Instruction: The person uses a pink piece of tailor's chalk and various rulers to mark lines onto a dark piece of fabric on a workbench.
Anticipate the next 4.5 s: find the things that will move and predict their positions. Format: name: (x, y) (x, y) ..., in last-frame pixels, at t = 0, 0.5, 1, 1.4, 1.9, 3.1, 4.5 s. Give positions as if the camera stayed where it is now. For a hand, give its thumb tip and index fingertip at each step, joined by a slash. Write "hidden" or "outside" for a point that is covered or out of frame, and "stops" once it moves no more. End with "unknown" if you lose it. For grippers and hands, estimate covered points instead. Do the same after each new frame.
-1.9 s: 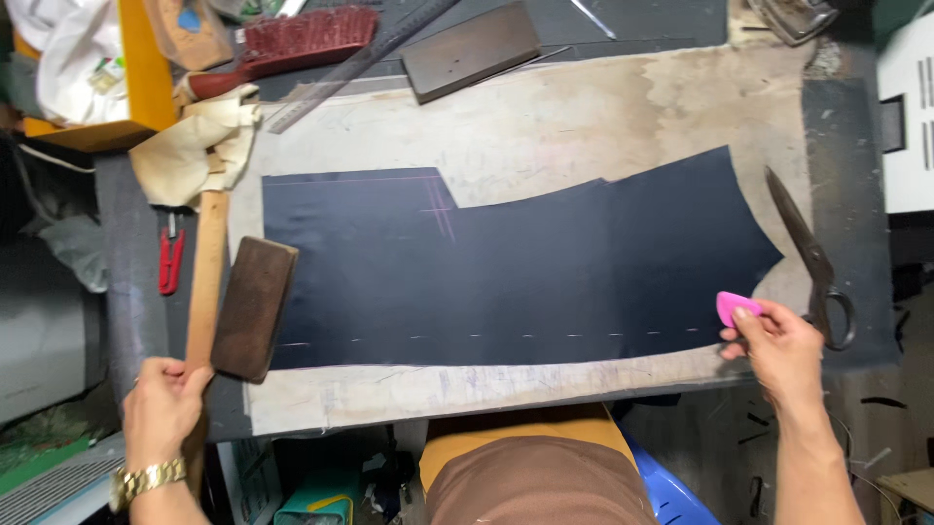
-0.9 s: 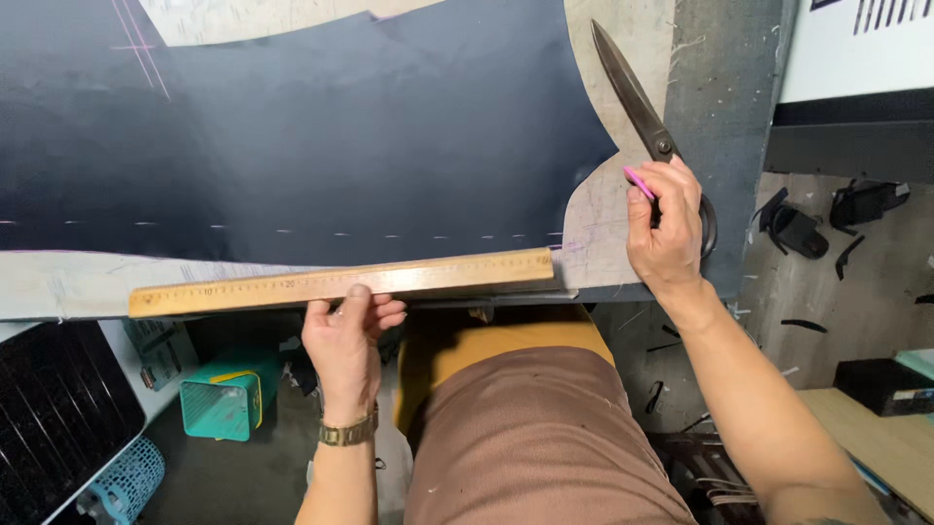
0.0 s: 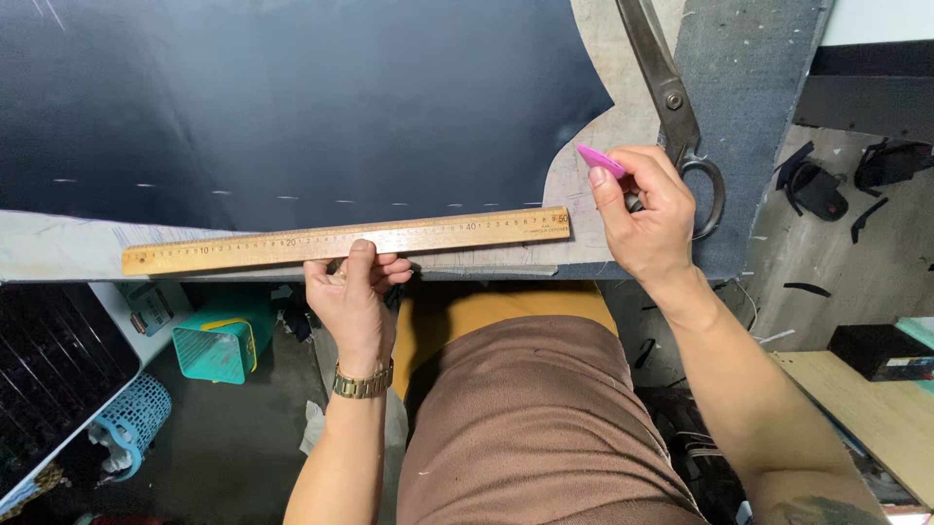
pink tailor's chalk: (601, 162) (601, 164) (599, 159) (597, 158) (597, 158) (582, 168) (570, 161)
right hand: (599, 164)/(599, 163) (597, 164)/(598, 161) (594, 164)/(596, 159) (594, 165)/(598, 158) (594, 164)/(600, 158) (583, 176)/(588, 167) (572, 166)/(573, 157)

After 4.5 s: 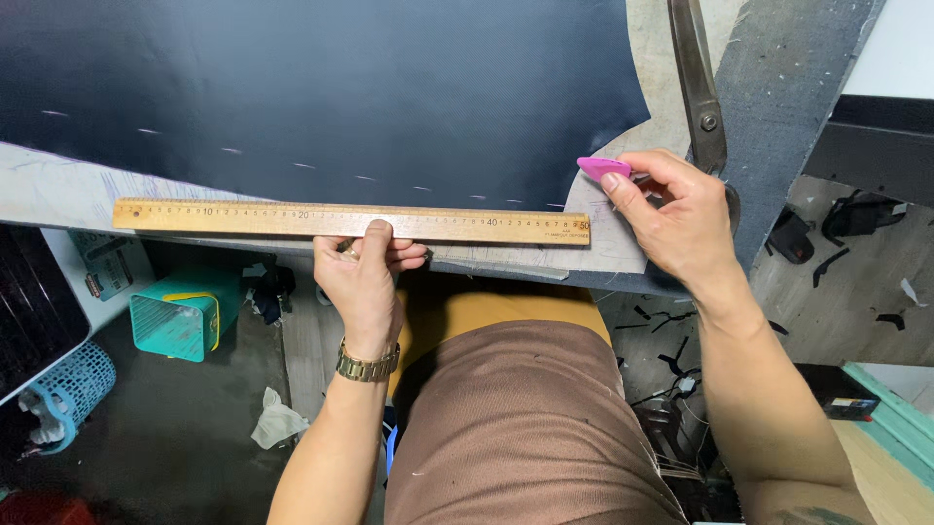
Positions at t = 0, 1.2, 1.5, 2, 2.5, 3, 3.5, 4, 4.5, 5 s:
wooden ruler: (352, 222) (340, 222) (339, 222) (347, 220) (347, 221) (325, 222) (283, 213) (281, 212) (281, 211) (223, 205)
pink tailor's chalk: (603, 169) (484, 201) (474, 202) (562, 206) (505, 206) (501, 206) (500, 204) (499, 205) (450, 203) (439, 201)
left hand: (384, 223)/(361, 230) (382, 224)/(364, 229) (382, 223)/(363, 229) (379, 220)/(359, 231) (382, 222)/(363, 229) (359, 222)/(344, 230) (323, 215)/(304, 222) (320, 214)/(303, 220) (321, 214)/(306, 220) (272, 207)/(256, 212)
right hand: (604, 175)/(606, 165) (492, 205)/(484, 198) (479, 209)/(471, 199) (572, 216)/(566, 203) (517, 211)/(502, 201) (513, 211)/(500, 200) (511, 209)/(502, 201) (510, 207)/(498, 199) (461, 208)/(451, 201) (447, 205)/(446, 200)

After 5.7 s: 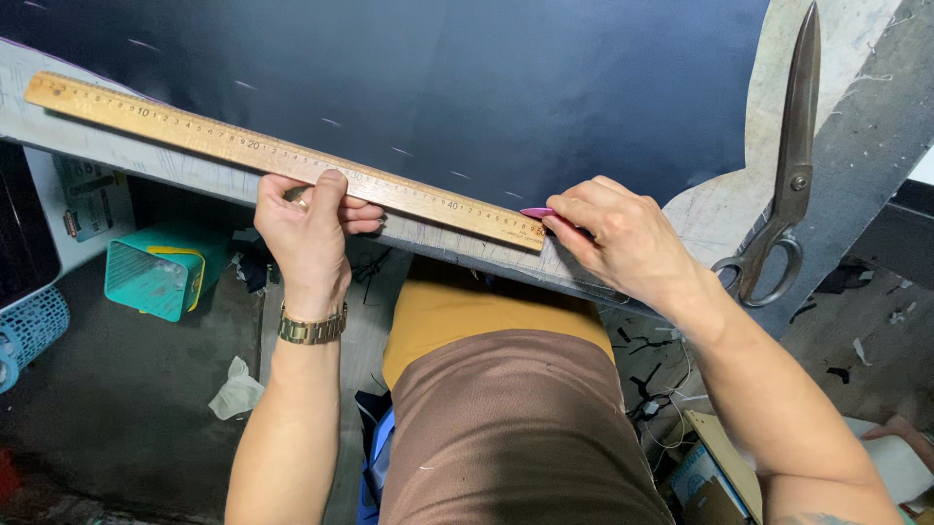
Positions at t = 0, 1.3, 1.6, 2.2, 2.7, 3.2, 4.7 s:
wooden ruler: (289, 162) (217, 134) (210, 137) (343, 187) (356, 193) (357, 193) (298, 166)
pink tailor's chalk: (537, 211) (467, 192) (497, 177) (607, 212) (594, 224) (580, 224) (481, 198)
left hand: (339, 173)/(315, 176) (278, 154)/(260, 154) (283, 161)/(264, 157) (389, 196)/(365, 200) (394, 200)/(369, 205) (394, 200)/(373, 205) (359, 183)/(341, 185)
right hand: (547, 216)/(544, 211) (473, 199)/(473, 193) (500, 184)/(498, 178) (616, 217)/(617, 208) (603, 230)/(597, 223) (592, 231)/(581, 222) (492, 206)/(490, 200)

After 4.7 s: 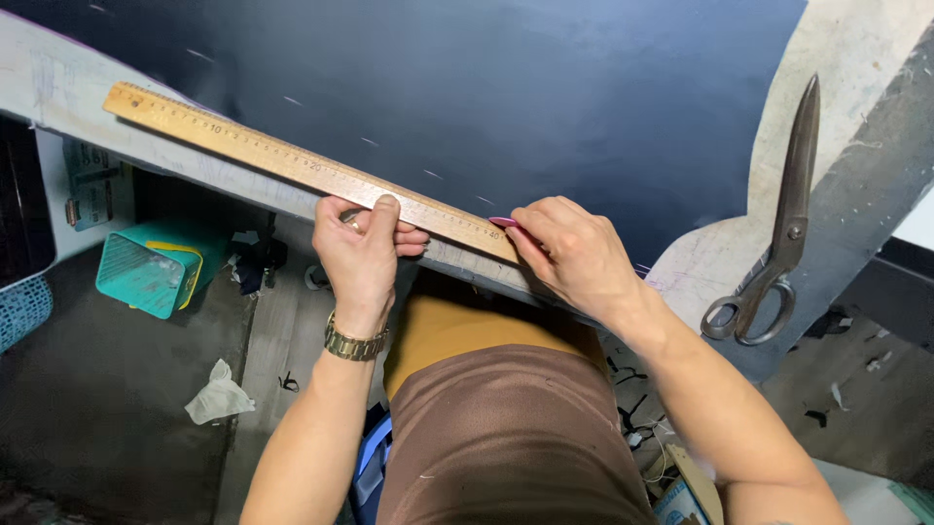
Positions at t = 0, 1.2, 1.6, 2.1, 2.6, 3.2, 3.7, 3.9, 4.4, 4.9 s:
wooden ruler: (333, 178) (295, 156) (251, 131) (253, 130) (231, 117) (212, 106) (203, 102) (204, 104) (193, 97) (213, 115)
pink tailor's chalk: (504, 222) (457, 202) (456, 200) (429, 187) (397, 172) (394, 172) (319, 134) (320, 134) (311, 129) (203, 67)
left hand: (389, 199)/(370, 199) (352, 181)/(339, 181) (309, 157)/(295, 155) (310, 155)/(299, 155) (288, 144)/(279, 145) (265, 133)/(259, 136) (267, 135)/(262, 138) (264, 135)/(262, 138) (253, 129)/(248, 131) (257, 144)/(256, 144)
right hand: (513, 230)/(512, 224) (463, 208)/(466, 204) (463, 206)/(464, 202) (433, 194)/(435, 190) (401, 176)/(403, 173) (397, 178)/(397, 173) (324, 144)/(329, 137) (326, 144)/(330, 137) (316, 139)/(320, 133) (208, 83)/(216, 78)

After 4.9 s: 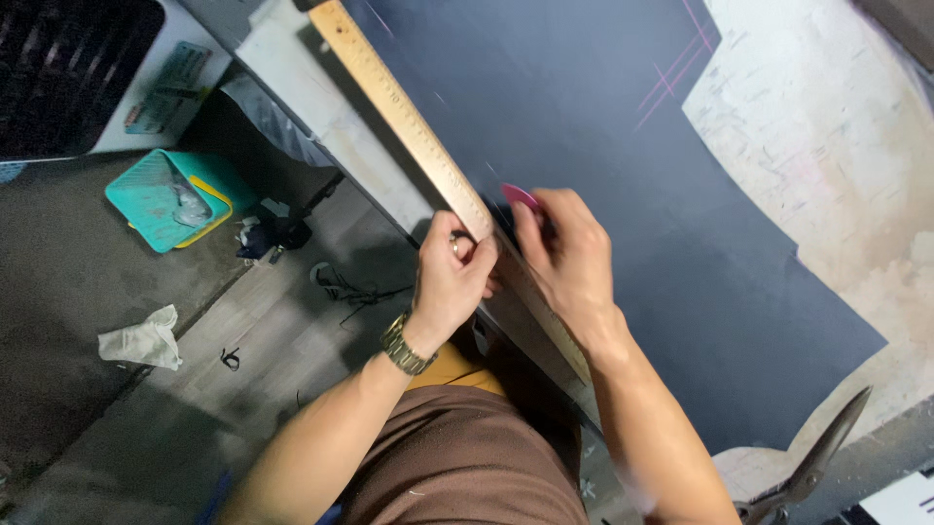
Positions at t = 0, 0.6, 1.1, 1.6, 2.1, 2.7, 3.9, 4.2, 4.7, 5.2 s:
wooden ruler: (458, 197) (613, 216) (593, 191) (426, 216) (432, 152) (344, 107) (427, 123) (426, 122) (422, 116) (410, 91)
pink tailor's chalk: (520, 197) (718, 285) (679, 295) (542, 269) (557, 241) (557, 224) (515, 216) (515, 213) (502, 196) (502, 194)
left hand: (484, 239)/(474, 232) (394, 25)/outside outside (442, 240)/(443, 235) (451, 185)/(435, 178) (384, 147)/(366, 135) (447, 151)/(432, 147) (448, 149)/(433, 148) (445, 145)/(432, 145) (429, 120)/(418, 118)
right hand: (516, 210)/(522, 207) (714, 294)/(715, 296) (682, 299)/(686, 308) (539, 276)/(543, 279) (554, 249)/(557, 251) (554, 232)/(557, 232) (517, 226)/(519, 225) (514, 223)/(518, 221) (501, 206)/(507, 205) (500, 204)/(507, 202)

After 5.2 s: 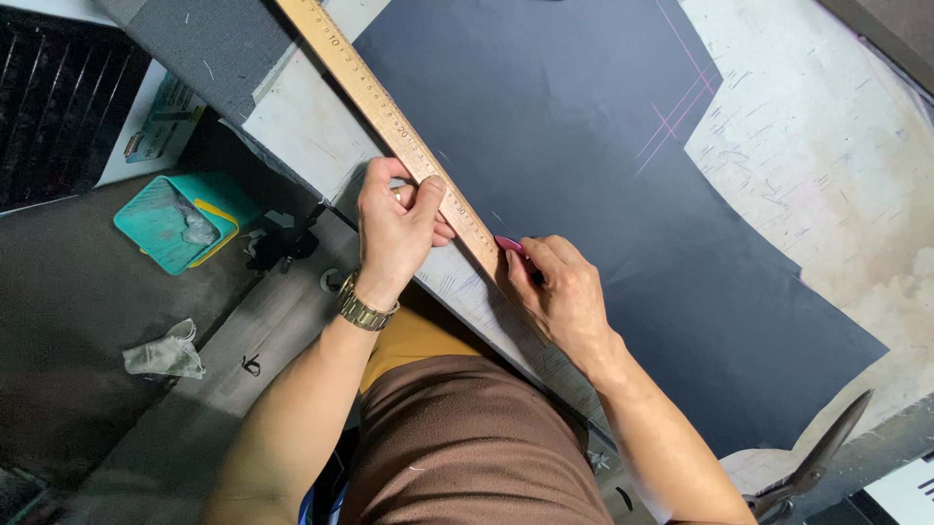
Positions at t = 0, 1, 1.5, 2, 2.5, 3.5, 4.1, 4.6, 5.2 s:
wooden ruler: (413, 152) (403, 144) (389, 124) (390, 124) (356, 87) (348, 83) (315, 50) (312, 48) (296, 27)
pink tailor's chalk: (509, 244) (487, 215) (487, 212) (454, 169) (455, 168) (423, 132) (426, 132) (405, 112) (399, 105)
left hand: (434, 181)/(422, 175) (423, 168)/(412, 166) (410, 151)/(399, 151) (410, 150)/(399, 151) (381, 116)/(371, 116) (371, 107)/(362, 109) (344, 78)/(335, 81) (341, 79)/(331, 82) (324, 57)/(316, 60)
right hand: (508, 254)/(515, 250) (484, 223)/(490, 219) (485, 222)/(489, 219) (454, 181)/(459, 177) (454, 179)/(459, 173) (424, 144)/(431, 138) (427, 146)/(435, 139) (407, 123)/(415, 118) (404, 116)/(409, 109)

